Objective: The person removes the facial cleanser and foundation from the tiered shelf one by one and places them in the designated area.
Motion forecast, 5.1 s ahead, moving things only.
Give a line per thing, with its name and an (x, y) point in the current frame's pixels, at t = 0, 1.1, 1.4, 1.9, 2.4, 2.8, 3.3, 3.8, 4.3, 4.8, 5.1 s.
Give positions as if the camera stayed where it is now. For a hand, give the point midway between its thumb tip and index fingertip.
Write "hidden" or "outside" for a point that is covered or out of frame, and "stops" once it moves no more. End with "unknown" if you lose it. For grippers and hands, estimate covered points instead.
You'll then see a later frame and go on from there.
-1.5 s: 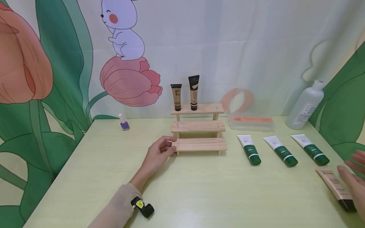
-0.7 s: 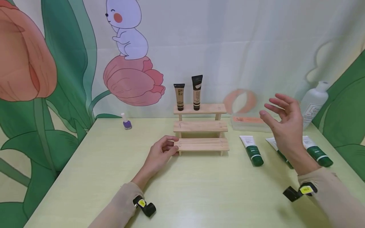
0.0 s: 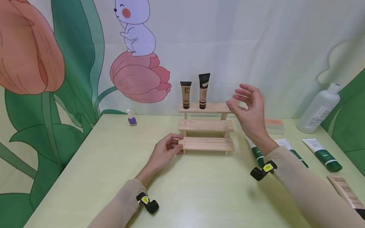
tall black and beige foundation tube: (204, 91) (204, 91) (203, 91) (207, 90) (227, 84) (265, 85) (306, 94) (317, 123) (320, 155) (318, 184) (318, 191)
right hand: (230, 95) (204, 90) (201, 92) (204, 91) (222, 86) (257, 87) (293, 96) (305, 122) (307, 150) (306, 173) (307, 180)

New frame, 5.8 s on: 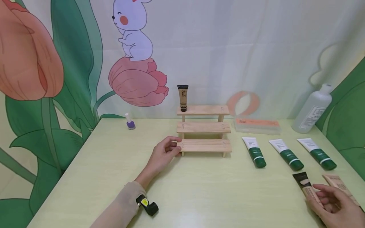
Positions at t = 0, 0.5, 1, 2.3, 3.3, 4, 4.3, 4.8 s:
short tan foundation tube with black cap: (183, 98) (183, 98) (183, 98) (183, 98) (184, 98) (189, 95) (200, 90) (229, 85)
right hand: (302, 185) (307, 178) (290, 136) (204, 92) (183, 97) (187, 95) (198, 91) (224, 85)

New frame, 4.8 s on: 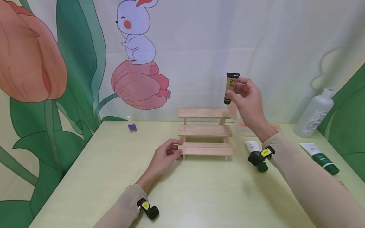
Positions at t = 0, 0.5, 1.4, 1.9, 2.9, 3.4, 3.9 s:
short tan foundation tube with black cap: (230, 88) (257, 86) (288, 112) (288, 145) (276, 182) (273, 191) (271, 193)
right hand: (225, 89) (250, 86) (280, 112) (279, 142) (267, 171) (264, 177) (262, 180)

